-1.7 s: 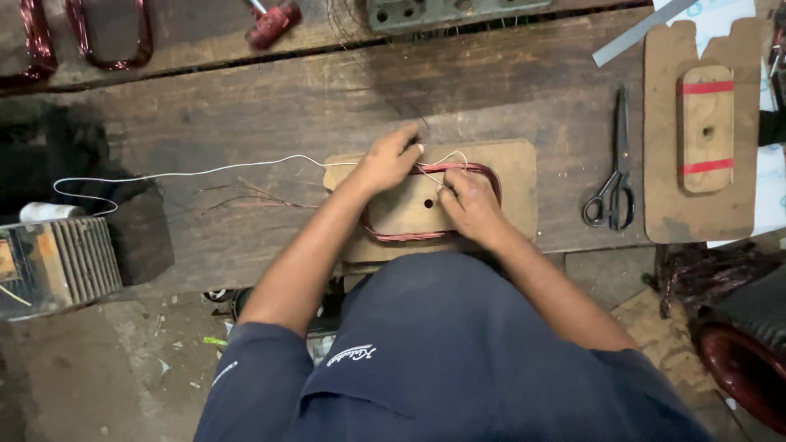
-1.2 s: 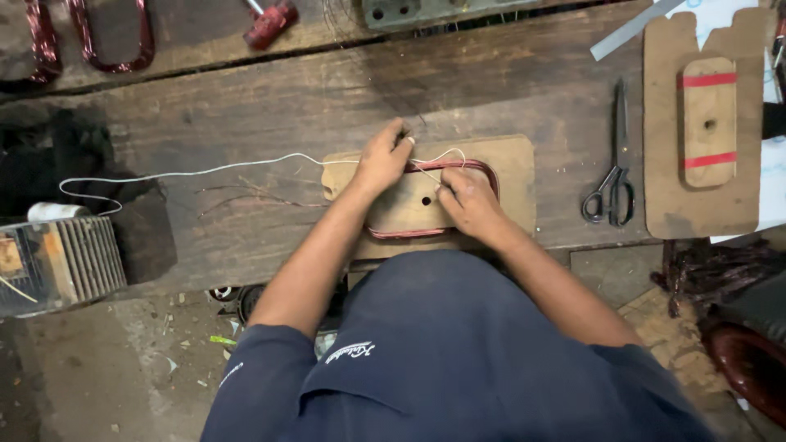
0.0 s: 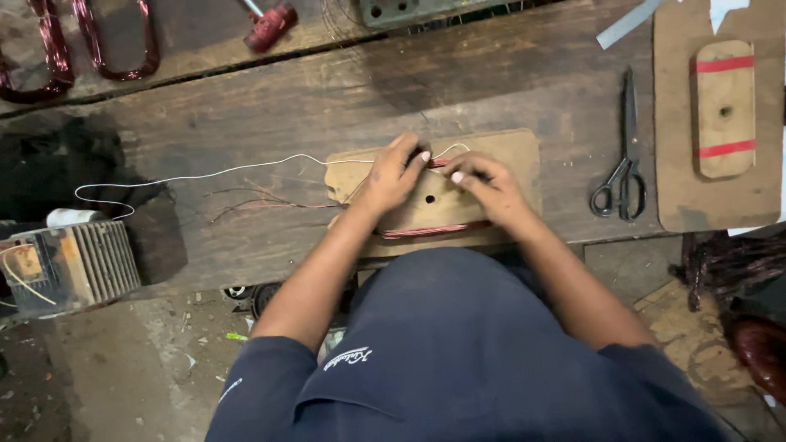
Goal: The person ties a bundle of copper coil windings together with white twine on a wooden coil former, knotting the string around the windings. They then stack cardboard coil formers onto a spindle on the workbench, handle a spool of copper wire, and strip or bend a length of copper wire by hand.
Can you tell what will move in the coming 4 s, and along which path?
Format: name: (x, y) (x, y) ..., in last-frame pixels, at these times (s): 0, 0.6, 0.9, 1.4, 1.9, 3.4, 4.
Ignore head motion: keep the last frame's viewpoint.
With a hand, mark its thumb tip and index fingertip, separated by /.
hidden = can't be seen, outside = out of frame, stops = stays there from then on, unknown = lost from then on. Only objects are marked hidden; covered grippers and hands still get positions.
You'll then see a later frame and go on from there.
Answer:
left hand: (425, 155)/(419, 147) (433, 162)/(436, 154) (435, 159)/(428, 150) (432, 157)/(425, 154) (428, 157)/(419, 151) (440, 137)/(430, 132) (439, 137)/(429, 134)
right hand: (458, 177)/(451, 178) (476, 107)/(488, 98) (442, 112)/(445, 98) (420, 110)/(428, 62) (423, 175)/(436, 161) (425, 163)/(425, 156) (426, 146)/(426, 137)

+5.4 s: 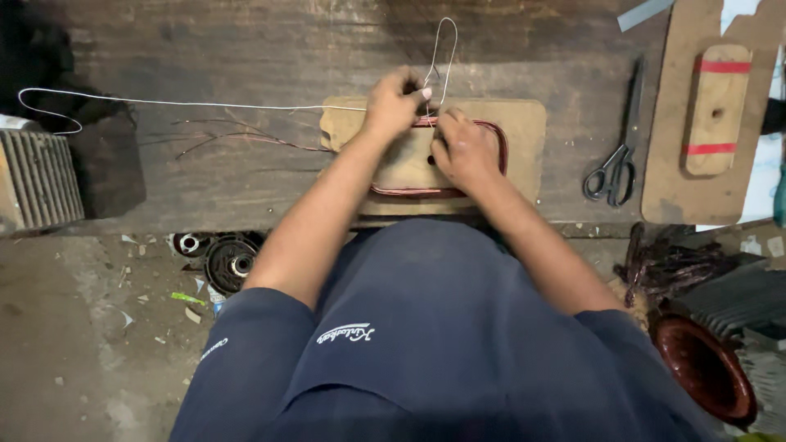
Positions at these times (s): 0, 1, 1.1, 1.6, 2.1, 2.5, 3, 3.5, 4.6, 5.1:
black scissors: (624, 147) (624, 147) (624, 147) (624, 147) (624, 147) (621, 144) (587, 193) (443, 195) (434, 172) (449, 174)
left hand: (432, 85)/(426, 82) (439, 72)/(434, 69) (447, 65)/(439, 63) (472, 39)/(464, 28) (426, 125)/(420, 108) (403, 104)/(399, 105) (404, 96)/(402, 100) (405, 89)/(402, 95) (398, 106)/(400, 108) (398, 109)/(393, 111)
right hand: (435, 141)/(443, 133) (435, 143)/(427, 115) (437, 132)/(438, 119) (427, 92)/(431, 71) (428, 92)/(433, 86) (583, 171)/(616, 163) (556, 226)/(563, 200) (479, 211)/(438, 221) (443, 178)/(407, 192) (449, 171)/(404, 190)

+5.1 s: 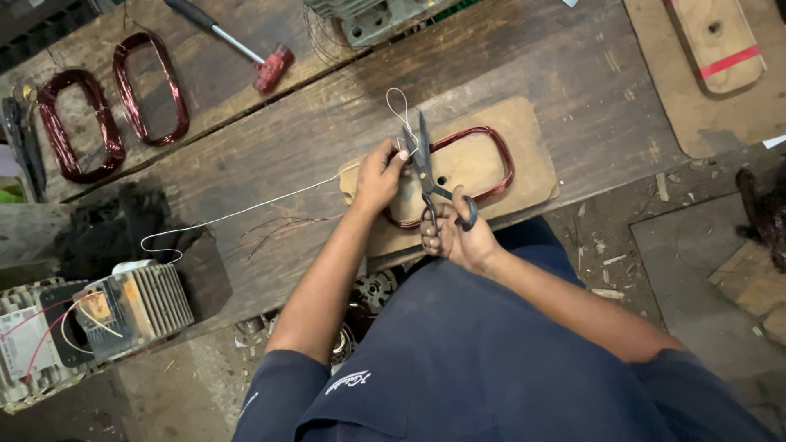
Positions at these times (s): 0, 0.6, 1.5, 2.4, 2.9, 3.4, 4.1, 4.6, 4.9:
white twine: (305, 189) (306, 189) (306, 189) (301, 188) (301, 187) (324, 183) stops
black scissors: (427, 179) (426, 177) (428, 179) (624, 86) stops
left hand: (405, 154)/(403, 157) (403, 157)/(400, 159) (402, 157)/(393, 157) (415, 177)/(415, 179) (357, 309)/(348, 303) (371, 308)/(368, 308) (417, 234)/(414, 252) stops
right hand: (463, 186)/(431, 218) (459, 184)/(430, 218) (465, 184)/(436, 217) (505, 149)/(480, 121) (438, 70)/(416, 81) (510, 103)/(503, 63) (488, 139)/(486, 123) (491, 140)/(487, 126) (493, 141)/(492, 128)

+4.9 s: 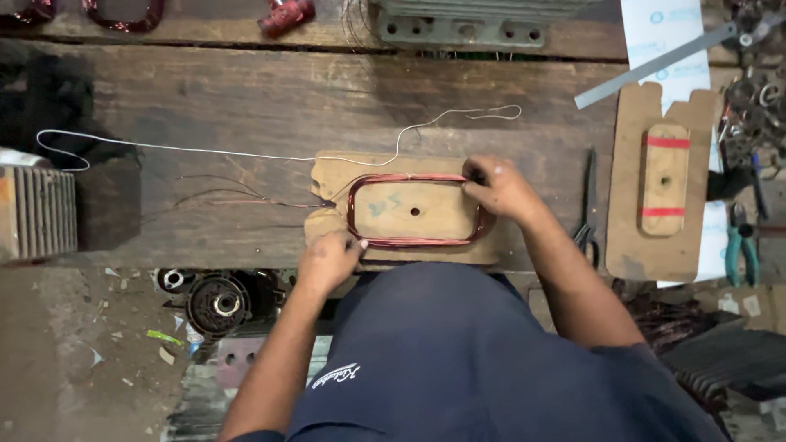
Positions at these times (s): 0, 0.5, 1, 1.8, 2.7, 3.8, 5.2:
copper wire coil: (416, 211) (410, 209) (403, 205) (408, 211) (345, 245) outside outside
left hand: (363, 243)/(355, 251) (356, 241)/(349, 251) (352, 235)/(350, 249) (344, 225)/(349, 244) (290, 264)/(300, 252) (191, 163)/(184, 167) (205, 180)/(192, 189)
right hand: (467, 187)/(470, 174) (454, 184)/(450, 170) (442, 178)/(435, 161) (453, 188)/(440, 174) (404, 216)/(386, 196) (184, 12)/outside (180, 19)/(202, 11)

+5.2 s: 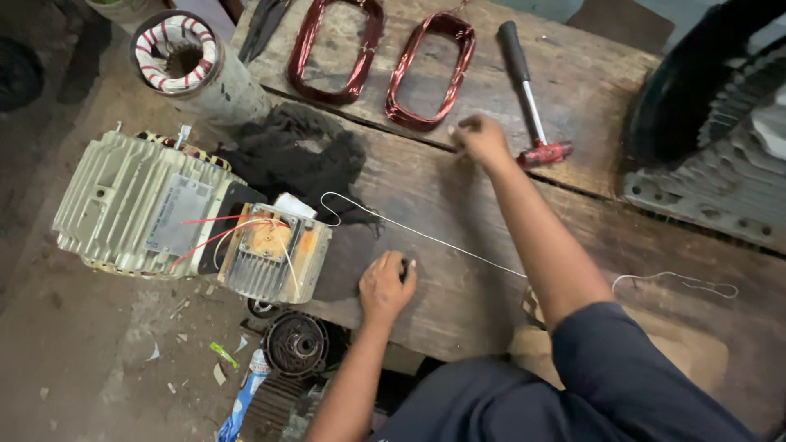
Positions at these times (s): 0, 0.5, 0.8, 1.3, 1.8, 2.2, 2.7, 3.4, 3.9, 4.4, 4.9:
white twine: (489, 263) (489, 263) (489, 263) (489, 263) (489, 263) (489, 263) (489, 263) (489, 263) (489, 263) (489, 263) (505, 268)
plain wooden coil former on cardboard: (639, 350) (639, 350) (639, 350) (619, 355) (602, 350) (609, 354) (616, 358) (612, 359) (606, 357) (622, 356) (622, 356)
left hand: (414, 259)/(400, 264) (416, 265)/(404, 260) (513, 313)/(512, 284) (513, 344)/(478, 304) (489, 341)/(471, 314) (497, 340)/(474, 328) (529, 354)/(482, 328) (531, 357)/(485, 333) (525, 353)/(482, 328) (507, 323)/(471, 304) (500, 266)/(504, 257)
right hand: (442, 125)/(454, 120) (618, 271)/(624, 257) (660, 331)/(667, 315) (664, 363)/(693, 329) (658, 361)/(683, 346) (670, 372)/(698, 357) (664, 380)/(723, 365) (657, 379)/(710, 362) (651, 380)/(701, 363) (687, 365)/(724, 350) (587, 289)/(589, 276)

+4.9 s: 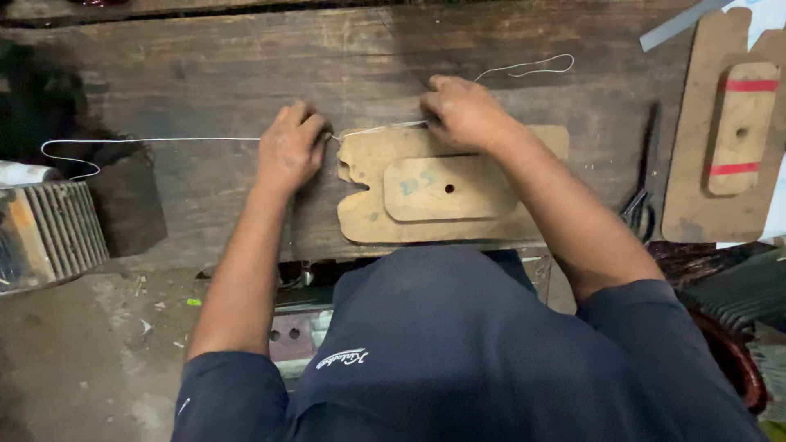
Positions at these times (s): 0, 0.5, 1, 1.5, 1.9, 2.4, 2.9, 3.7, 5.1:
white twine: (334, 136) (328, 131) (317, 87) (302, 85) stops
red-striped coil former on cardboard: (741, 133) (741, 133) (741, 133) (741, 133) (716, 140) (692, 150) (678, 179) (477, 197) (435, 202)
left hand: (327, 137)/(324, 125) (325, 140)/(320, 118) (306, 66)/(292, 38) (544, 174)/(548, 148) (645, 170)/(658, 144) (628, 115)/(642, 84) (597, 91)/(600, 26) (407, 241)/(331, 209) (361, 230)/(297, 175)
right hand: (429, 123)/(427, 107) (531, 107)/(538, 89) (642, 182)/(658, 169) (694, 208)/(766, 208) (685, 230)/(689, 221) (654, 236)/(650, 233) (656, 270)/(656, 249) (578, 180)/(580, 153) (514, 209)/(569, 177)

